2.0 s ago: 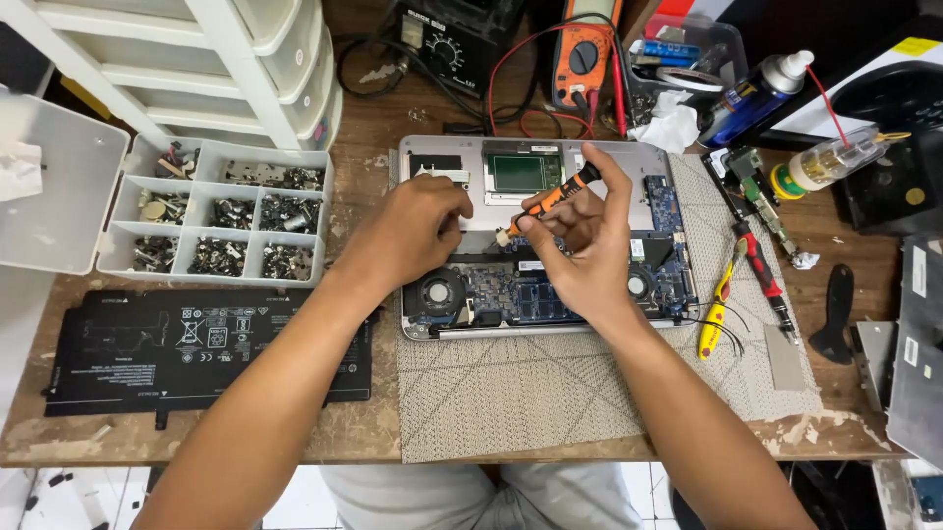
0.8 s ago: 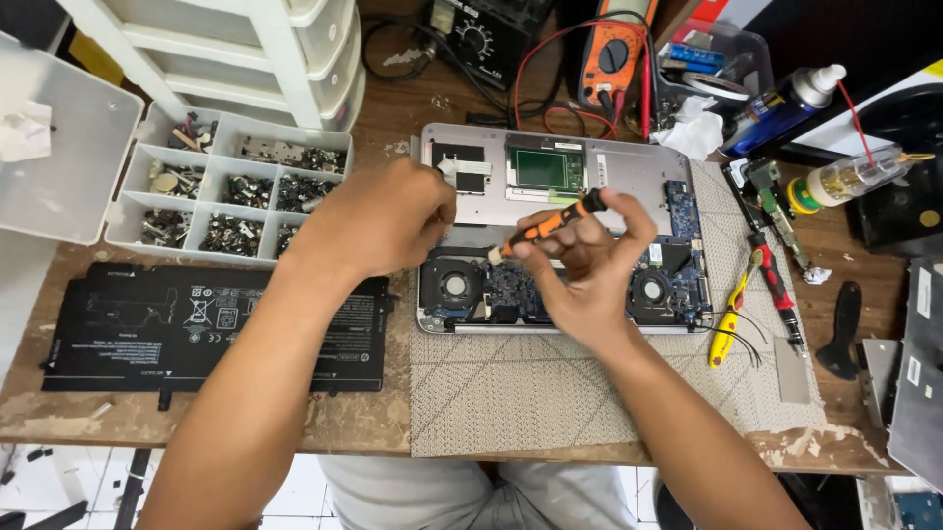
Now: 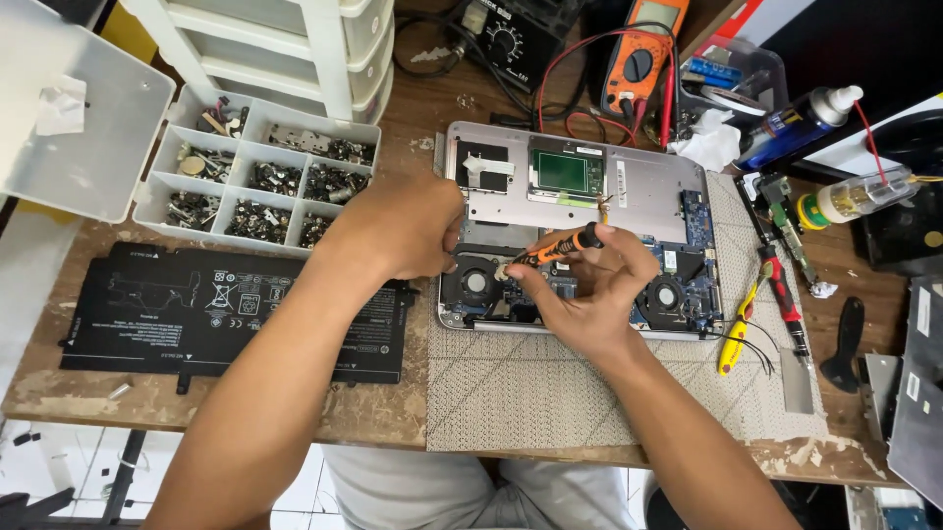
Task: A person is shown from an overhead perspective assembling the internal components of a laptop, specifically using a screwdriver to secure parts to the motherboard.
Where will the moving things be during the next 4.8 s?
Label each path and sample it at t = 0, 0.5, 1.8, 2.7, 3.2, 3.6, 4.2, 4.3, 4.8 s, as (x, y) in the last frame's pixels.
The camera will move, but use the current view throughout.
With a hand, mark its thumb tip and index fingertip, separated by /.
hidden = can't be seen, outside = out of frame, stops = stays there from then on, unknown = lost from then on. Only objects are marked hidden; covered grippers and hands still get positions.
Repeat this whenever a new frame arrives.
orange and black screwdriver: (548, 252) (531, 223) (500, 227) (488, 232) (491, 230) (489, 230) (485, 232) stops
right hand: (527, 274)/(604, 231) (515, 247)/(581, 207) (483, 243)/(536, 200) (469, 255)/(515, 198) (465, 259)/(504, 201) (477, 255)/(501, 202) (476, 251)/(500, 213) (473, 254)/(491, 211) (479, 257)/(488, 214)

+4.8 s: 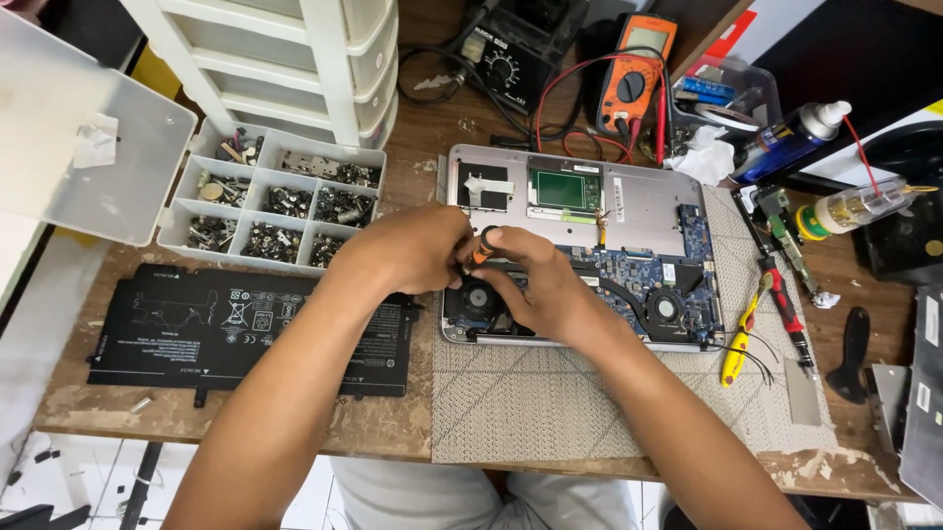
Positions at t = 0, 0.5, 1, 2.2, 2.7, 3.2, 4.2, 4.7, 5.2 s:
orange and black screwdriver: (479, 252) (483, 250) (491, 240) (490, 242) (492, 244) (489, 252) (496, 250) stops
right hand: (480, 273)/(487, 232) (477, 269)/(495, 217) (479, 266)/(512, 214) (482, 265)/(506, 216) (484, 269)/(508, 218) (479, 271)/(508, 222) (491, 269)/(522, 225) (487, 268)/(512, 220) (492, 271)/(515, 217)

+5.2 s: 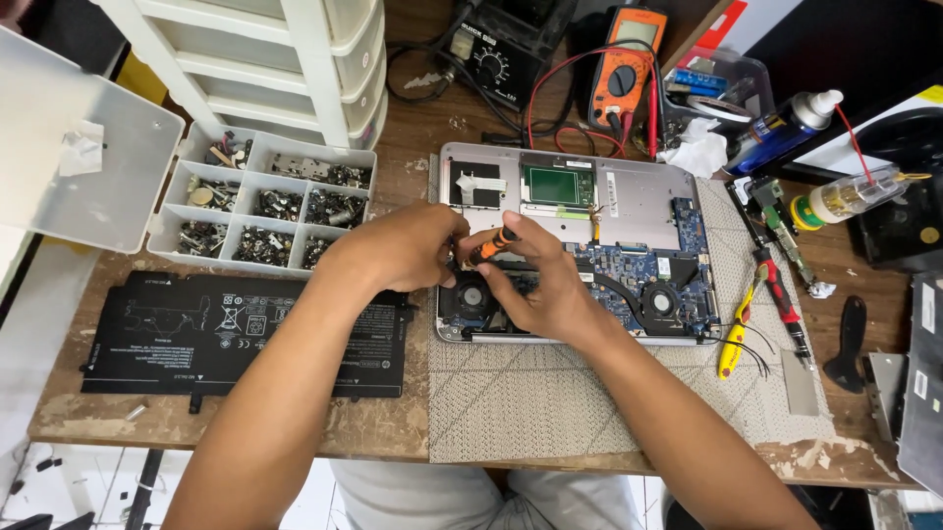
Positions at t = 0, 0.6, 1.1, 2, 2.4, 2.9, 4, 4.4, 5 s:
orange and black screwdriver: (489, 247) (489, 248) (494, 241) (513, 232) (564, 201) stops
left hand: (447, 279)/(453, 265) (448, 284)/(452, 272) (448, 284)/(448, 269) (448, 284)/(444, 268) (482, 266)/(482, 247) (494, 255)/(496, 245) (494, 243)/(500, 239) (475, 227)/(474, 226) (473, 222)/(473, 233)
right hand: (485, 268)/(506, 214) (482, 269)/(508, 212) (484, 266)/(510, 206) (500, 253)/(555, 183) (553, 206)/(612, 152) (552, 205)/(610, 154) stops

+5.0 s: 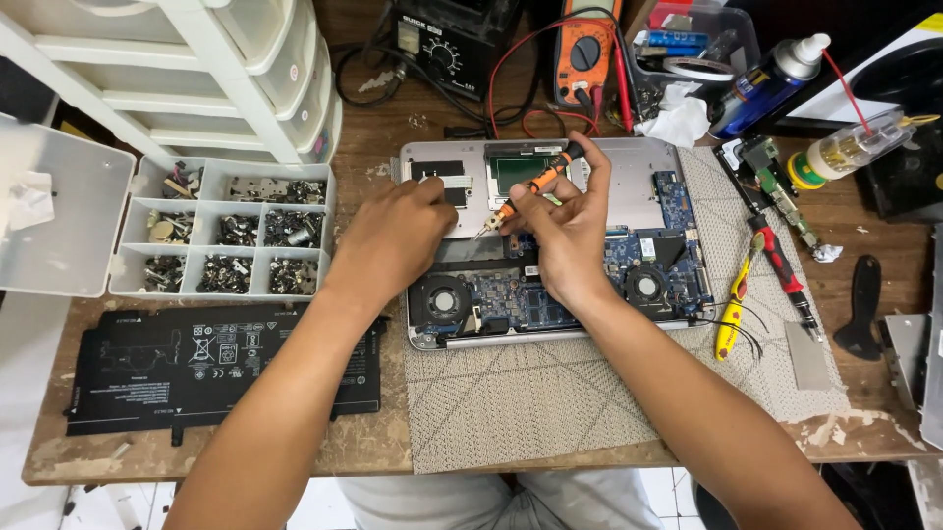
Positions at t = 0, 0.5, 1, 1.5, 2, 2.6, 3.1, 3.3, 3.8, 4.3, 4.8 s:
orange and black screwdriver: (532, 187) (526, 197) (483, 262) (477, 281) (474, 285) (472, 288) (475, 287) (472, 289) (462, 303) (456, 310) (451, 320)
left hand: (440, 223)/(442, 233) (433, 245)/(434, 242) (434, 292)/(425, 273) (438, 316)/(435, 292) (438, 325)/(443, 316) (436, 318)/(444, 318) (439, 321)/(445, 317) (437, 318)/(444, 317) (438, 318)/(444, 321) stops
right hand: (520, 190)/(576, 136) (506, 209)/(574, 141) (460, 296)/(503, 213) (460, 301)/(482, 244) (462, 304)/(479, 250) (456, 310)/(469, 261) (461, 305)/(480, 252) (457, 309)/(476, 259) (458, 322)/(446, 285) (452, 330)/(447, 298) (455, 338)/(445, 311)

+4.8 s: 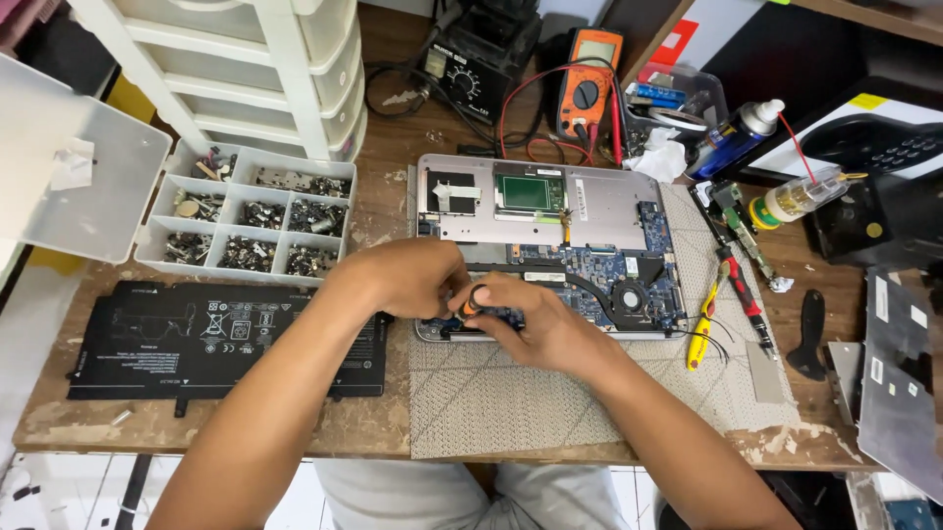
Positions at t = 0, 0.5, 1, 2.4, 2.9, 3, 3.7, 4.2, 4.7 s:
right hand: (468, 326)/(471, 291) (469, 326)/(478, 286) (464, 328)/(482, 286) (475, 319)/(490, 289) (474, 324)/(484, 292) (474, 323)/(487, 290) (475, 324)/(490, 279) (477, 324)/(490, 276) (471, 325)/(480, 286)

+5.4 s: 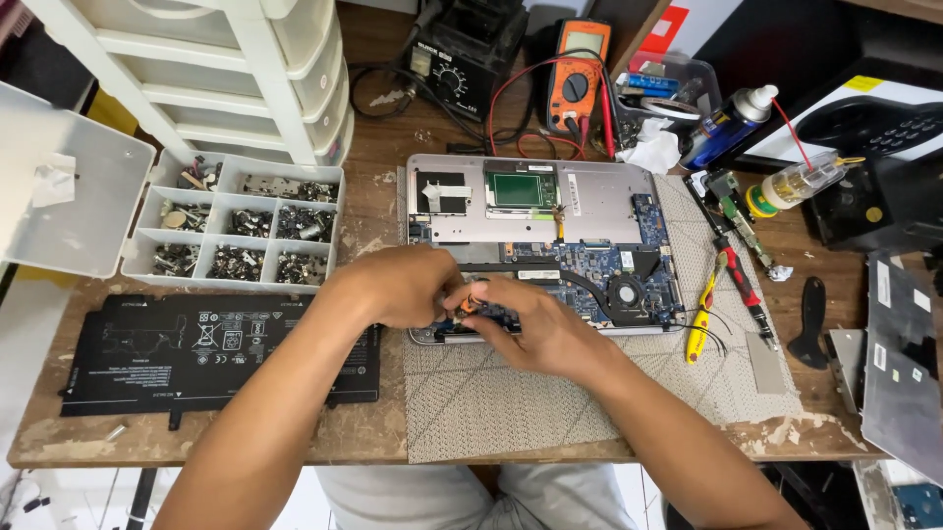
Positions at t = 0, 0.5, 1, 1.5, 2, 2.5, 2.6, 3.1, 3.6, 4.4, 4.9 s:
orange and black screwdriver: (467, 305) (464, 310) (460, 316) (456, 316) (456, 314) (453, 311) (453, 311) (452, 317) (454, 315) (463, 312) (463, 305)
right hand: (465, 325)/(468, 285) (466, 326)/(457, 290) (458, 338)/(452, 307) (465, 331)/(460, 307) (466, 330)/(458, 305) (469, 327)/(453, 305) (468, 331)/(451, 305) (467, 330)/(451, 316) (473, 331)/(458, 318) (459, 332)/(459, 286) (463, 326)/(461, 290)

